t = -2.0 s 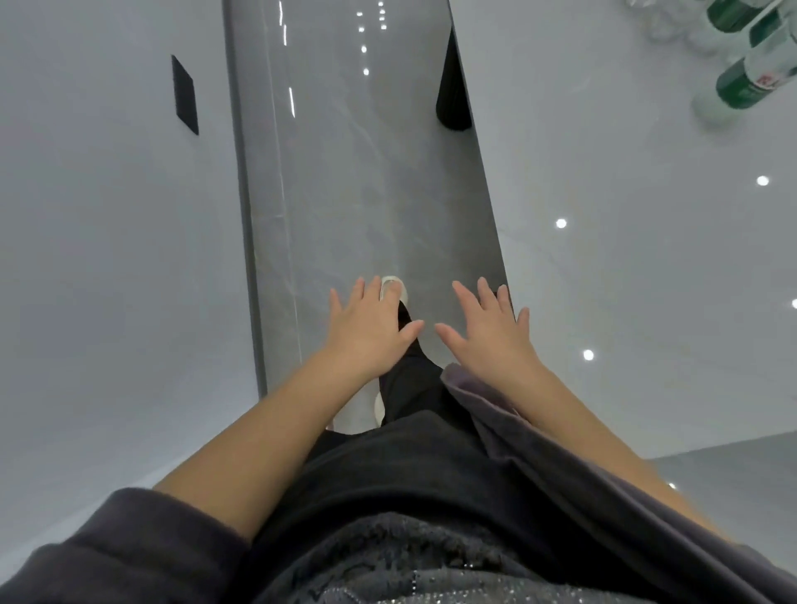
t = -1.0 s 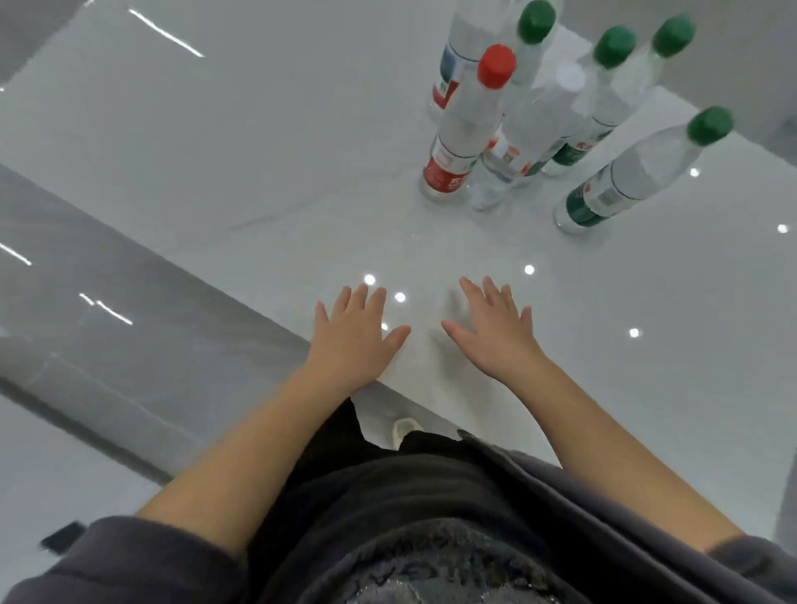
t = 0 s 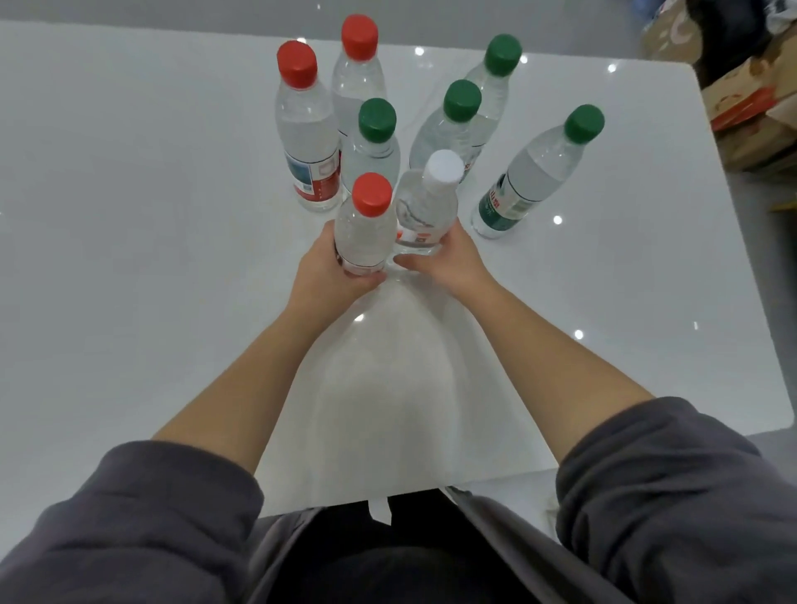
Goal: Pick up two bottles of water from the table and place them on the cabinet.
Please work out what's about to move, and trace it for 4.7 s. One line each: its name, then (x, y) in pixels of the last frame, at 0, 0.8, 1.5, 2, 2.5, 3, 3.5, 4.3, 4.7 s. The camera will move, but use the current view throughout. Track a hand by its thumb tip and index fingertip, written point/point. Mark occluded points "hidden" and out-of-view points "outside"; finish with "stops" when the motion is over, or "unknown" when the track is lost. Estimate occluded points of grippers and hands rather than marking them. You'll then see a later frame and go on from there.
red-capped water bottle: (365, 230) (361, 289) (552, 464) outside hidden hidden hidden hidden hidden
white-capped water bottle: (426, 209) (429, 285) (621, 504) outside hidden hidden hidden hidden hidden
left hand: (388, 273)/(357, 226) (376, 330)/(361, 287) (538, 498)/(560, 465) outside unknown
right hand: (391, 261)/(417, 215) (380, 323)/(407, 280) (549, 493)/(571, 490) outside unknown

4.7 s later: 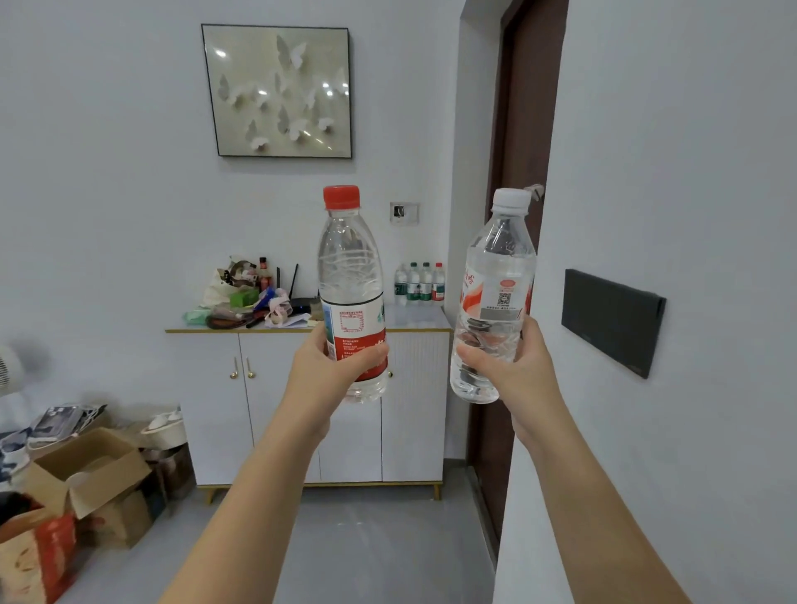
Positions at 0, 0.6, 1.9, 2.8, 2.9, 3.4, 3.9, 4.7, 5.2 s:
red-capped water bottle: (352, 296) (372, 271) (410, 277) (419, 289) (419, 289) (424, 287) stops
white-capped water bottle: (493, 296) (450, 279) (443, 288) (444, 301) stops
left hand: (385, 346)/(359, 315) (386, 302)/(375, 284) (418, 296)/(410, 288) (424, 305)/(419, 299) (424, 306)/(419, 298) (428, 304)/(422, 296) (432, 304)/(424, 296) (418, 308)/(405, 303) (395, 330)/(375, 331)
right hand: (456, 347)/(491, 306) (416, 301)/(437, 278) (431, 295)/(439, 283) (432, 305)/(440, 296) (432, 305)/(440, 298) (435, 307)/(442, 300) (438, 306)/(445, 303) (432, 314)/(441, 305) (398, 326)/(393, 315)

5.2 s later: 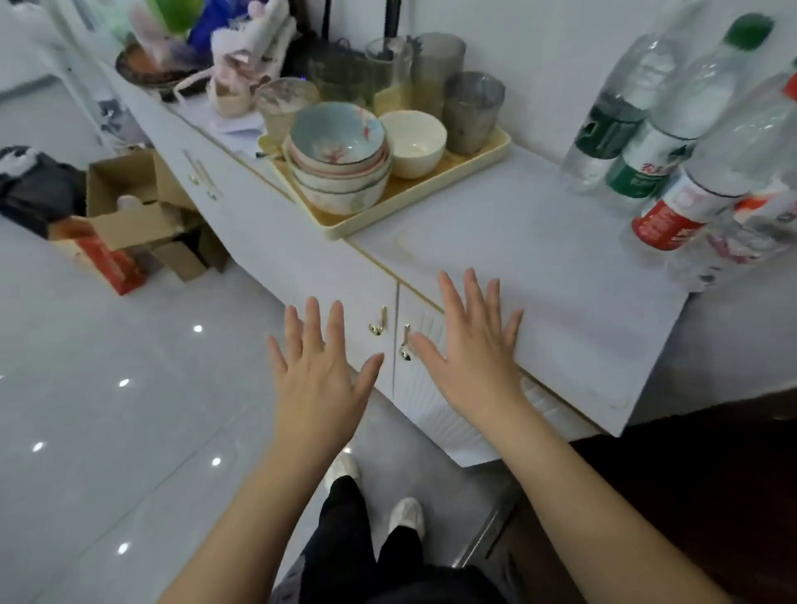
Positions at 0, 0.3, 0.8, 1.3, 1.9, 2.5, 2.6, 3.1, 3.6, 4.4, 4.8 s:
left hand: (379, 347)/(335, 299) (253, 451)/(200, 421) outside outside outside outside outside unknown
right hand: (414, 325)/(445, 265) (277, 415)/(280, 345) outside/(83, 553) outside outside outside outside unknown

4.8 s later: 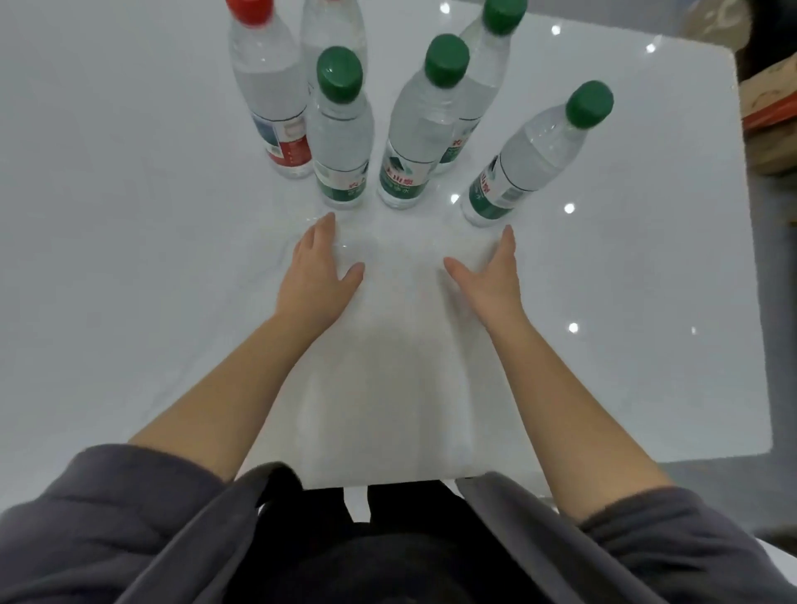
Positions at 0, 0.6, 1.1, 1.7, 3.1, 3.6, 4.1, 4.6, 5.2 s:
green-capped water bottle: (340, 135) (352, 146) (367, 237) (482, 447) hidden hidden hidden hidden hidden
green-capped water bottle: (533, 158) (519, 218) (484, 293) (569, 565) hidden hidden hidden hidden hidden
left hand: (360, 262)/(328, 213) (366, 191)/(330, 140) (378, 282)/(361, 236) (484, 518)/(483, 497) unknown
right hand: (445, 257)/(507, 227) (455, 236)/(489, 224) (425, 310)/(445, 301) (497, 540)/(514, 537) unknown

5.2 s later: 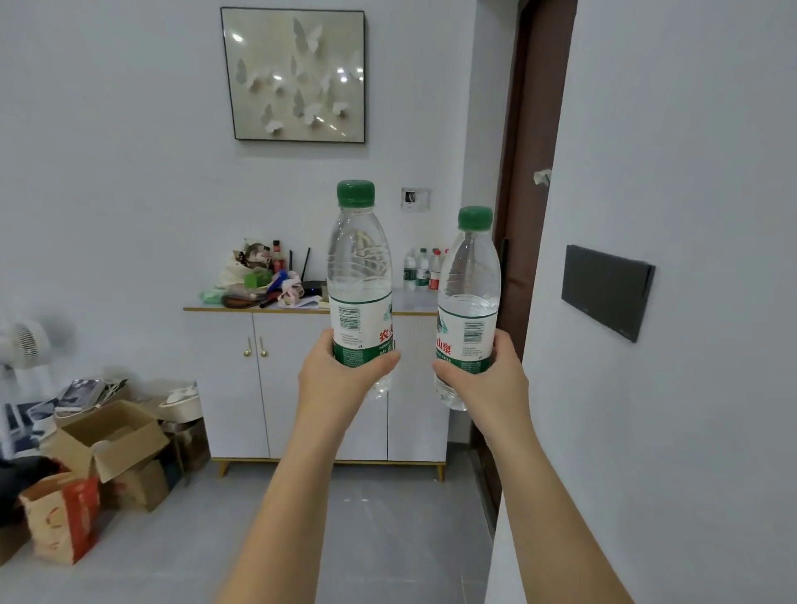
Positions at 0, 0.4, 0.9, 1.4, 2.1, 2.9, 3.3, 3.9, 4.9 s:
green-capped water bottle: (360, 286) (345, 257) (365, 261) (387, 247) (403, 258) (409, 273) (410, 273) (410, 268) (409, 266)
green-capped water bottle: (468, 308) (419, 266) (419, 265) (428, 249) (424, 257) (425, 269) stops
left hand: (397, 354)/(370, 324) (371, 306)/(355, 287) (382, 297)/(370, 285) (400, 274)/(389, 264) (410, 279)/(405, 276) (414, 293)/(408, 288) (415, 294)/(407, 289) (415, 288)/(406, 284) (421, 288)/(407, 275)
right hand: (433, 363)/(466, 329) (396, 307)/(423, 283) (404, 297)/(422, 279) (415, 274)/(430, 261) (417, 279)/(427, 271) (418, 292)/(427, 284) (421, 294)/(432, 288) (420, 291)/(426, 291) (428, 290)/(453, 287)

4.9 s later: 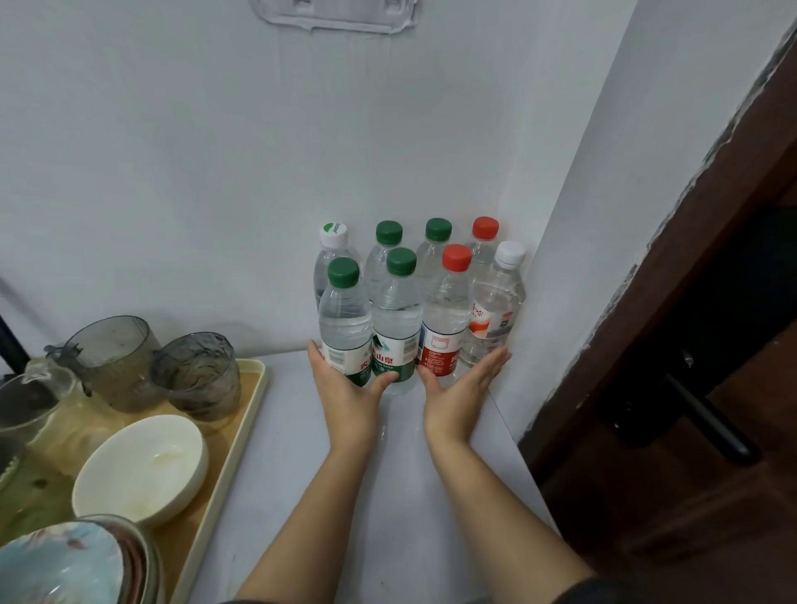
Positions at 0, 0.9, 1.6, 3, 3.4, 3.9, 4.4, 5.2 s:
left hand: (397, 375)/(342, 334) (420, 551)/(331, 514) outside unknown
right hand: (417, 367)/(502, 353) (430, 522)/(433, 438) outside unknown

